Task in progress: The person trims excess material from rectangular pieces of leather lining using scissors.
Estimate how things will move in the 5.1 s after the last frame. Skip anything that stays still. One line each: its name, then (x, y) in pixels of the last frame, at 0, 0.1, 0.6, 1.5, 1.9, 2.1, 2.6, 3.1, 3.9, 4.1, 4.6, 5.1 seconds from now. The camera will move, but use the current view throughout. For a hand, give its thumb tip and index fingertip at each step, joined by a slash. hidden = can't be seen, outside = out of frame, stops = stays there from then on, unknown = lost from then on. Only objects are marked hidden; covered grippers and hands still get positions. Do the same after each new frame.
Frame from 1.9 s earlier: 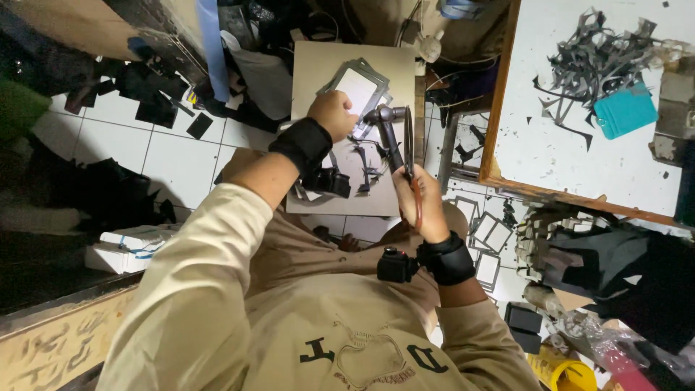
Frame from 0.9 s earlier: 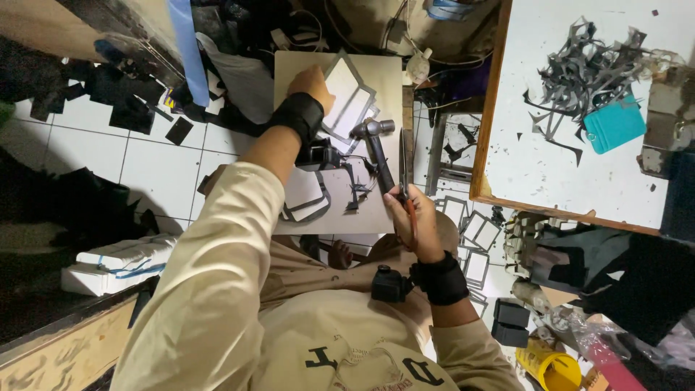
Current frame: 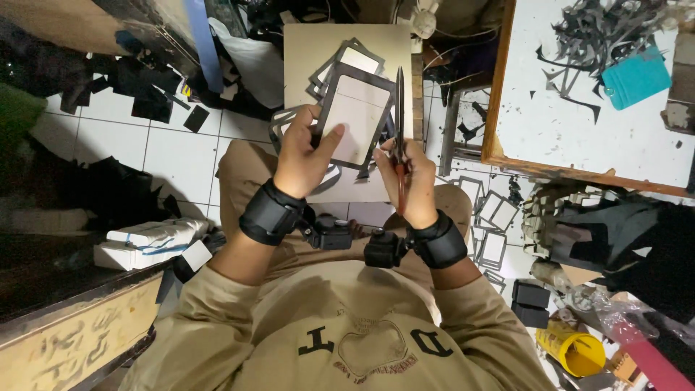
red-handled scissors: (400, 147) (394, 147) (388, 146) (408, 151) (402, 151) (398, 153) (396, 159) (397, 177) (393, 196) (387, 181) (387, 178) (388, 175)
gray-edged white lining piece: (354, 117) (356, 123) (361, 127) (342, 133) (354, 140) (356, 142) (353, 145) (329, 134) (317, 133) (322, 147) (325, 155) (327, 169)
left hand: (342, 128)/(336, 119) (344, 133)/(338, 124) (349, 138)/(344, 131) (330, 141)/(326, 130) (338, 149)/(336, 140) (341, 151)/(338, 140) (338, 152)/(335, 139) (314, 134)/(312, 118) (306, 124)/(305, 110) (312, 135)/(311, 120) (317, 143)/(317, 130) (324, 155)/(322, 144)
right hand: (377, 153)/(386, 149) (375, 151)/(387, 146) (378, 152)/(384, 143) (394, 154)/(397, 153) (397, 157)/(380, 150) (391, 166)/(388, 132) (391, 168)/(383, 138) (393, 183)/(377, 178) (401, 207)/(369, 198) (391, 196)/(364, 183) (386, 193)/(369, 184) (388, 189)/(367, 166)

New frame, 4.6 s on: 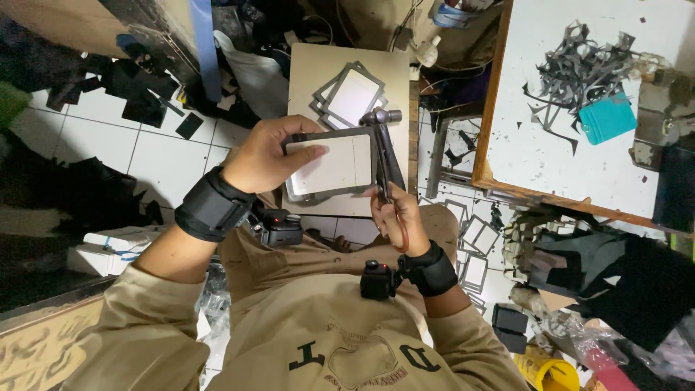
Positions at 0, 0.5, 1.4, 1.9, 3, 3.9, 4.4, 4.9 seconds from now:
red-handled scissors: (386, 190) (388, 188) (396, 192) (398, 178) (385, 179) (388, 183) (392, 188) (393, 176)
gray-edged white lining piece: (331, 164) (332, 177) (333, 149) (344, 169) (345, 171) (345, 171) (334, 159) (346, 182)
left hand: (323, 152)/(324, 140) (329, 164)/(328, 153) (337, 133)/(338, 98) (352, 149)/(347, 125) (338, 161)/(336, 146) (340, 158)/(339, 142) (336, 148)/(335, 131) (354, 171)/(352, 151)
right hand: (386, 204)/(367, 196) (388, 200)/(367, 178) (394, 202)/(379, 198) (387, 185)/(379, 180) (377, 193)/(373, 162) (387, 197)/(369, 176) (393, 202)/(376, 195) (375, 182)/(375, 184)

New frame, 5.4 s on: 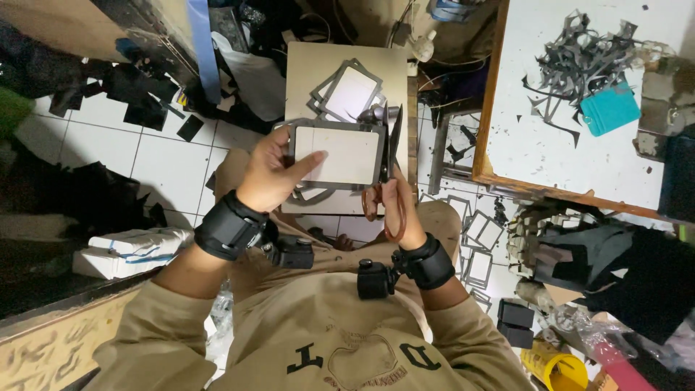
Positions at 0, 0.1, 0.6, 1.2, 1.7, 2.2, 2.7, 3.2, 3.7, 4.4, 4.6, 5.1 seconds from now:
red-handled scissors: (389, 174) (385, 175) (387, 179) (391, 191) (392, 192) (391, 188) (401, 190) (393, 189) (399, 186) (401, 186) (402, 181) (389, 163)
gray-edged white lining piece: (338, 155) (337, 156) (338, 159) (328, 147) (320, 147) (309, 173) (309, 173) (309, 173) (309, 173) (309, 173) (309, 173) hidden
gray-edged white lining piece: (351, 92) (351, 92) (351, 92) (351, 92) (351, 92) (351, 92) (351, 92) (351, 92) (351, 92) (349, 76) (349, 53) (360, 113)
left hand: (321, 156)/(322, 136) (319, 156)/(319, 136) (322, 158)/(323, 137) (316, 141)/(315, 123) (310, 137)/(311, 121) (355, 163)/(355, 123) (371, 152)/(372, 159) (383, 165)/(385, 156) (344, 97)/(328, 86) (347, 104)/(330, 82) (343, 81)/(328, 64) (335, 156)/(331, 144)
right hand: (392, 180)/(371, 155) (385, 183)/(370, 157) (384, 187)/(370, 159) (383, 196)/(375, 196) (390, 197)/(379, 200) (403, 191)/(378, 198) (420, 198)/(382, 174) (400, 194)/(389, 176) (387, 191)/(387, 197) (387, 193)/(388, 194) (390, 182)/(389, 190) (386, 169)/(375, 143)

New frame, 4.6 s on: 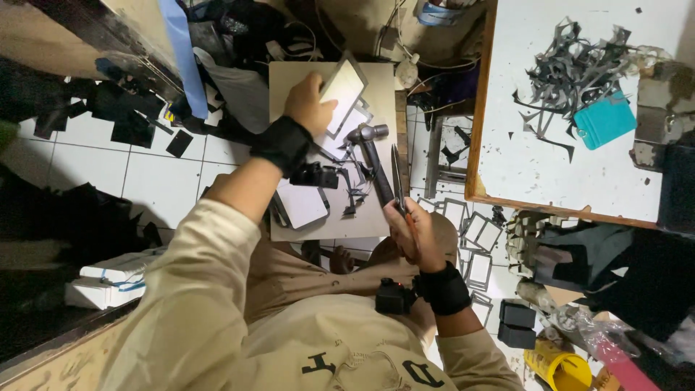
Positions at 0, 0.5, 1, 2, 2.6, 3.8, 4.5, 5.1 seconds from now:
red-handled scissors: (401, 205) (386, 195) (385, 204) (387, 222) (381, 231) (382, 215) (387, 225) (388, 210)
gray-edged white lining piece: (340, 95) (347, 199) (350, 239) (312, 250) (306, 239) (322, 263) (318, 269) (338, 249)
left hand: (337, 102)/(320, 85) (331, 191)/(327, 179) (332, 207)/(330, 191) (305, 187)/(302, 171) (302, 177)/(298, 158) (316, 200)/(316, 178) (314, 186)/(311, 147) (346, 202)/(332, 186)
right hand: (389, 207)/(387, 214) (384, 203)/(371, 174) (380, 218)/(374, 178) (385, 234)/(371, 225) (392, 244)/(359, 230) (384, 231)/(362, 201) (388, 242)/(370, 228) (366, 223)/(367, 207)

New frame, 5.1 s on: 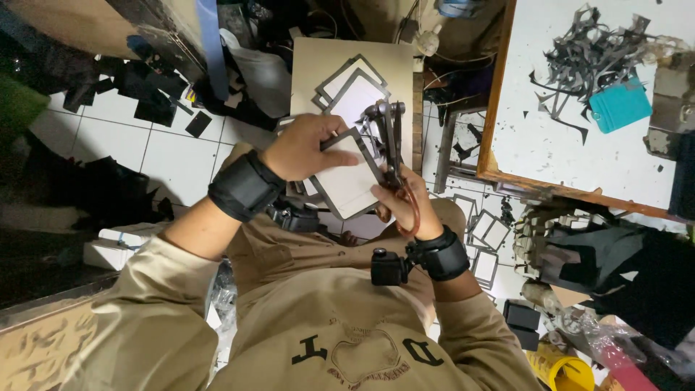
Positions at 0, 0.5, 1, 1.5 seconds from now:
gray-edged white lining piece: (347, 176) (351, 157) (353, 162) (353, 164)
left hand: (356, 163)/(343, 147) (339, 152)/(338, 141) stops
right hand: (374, 188)/(376, 175) (388, 179)/(377, 172) (386, 185)/(380, 149) (388, 180)/(378, 155)

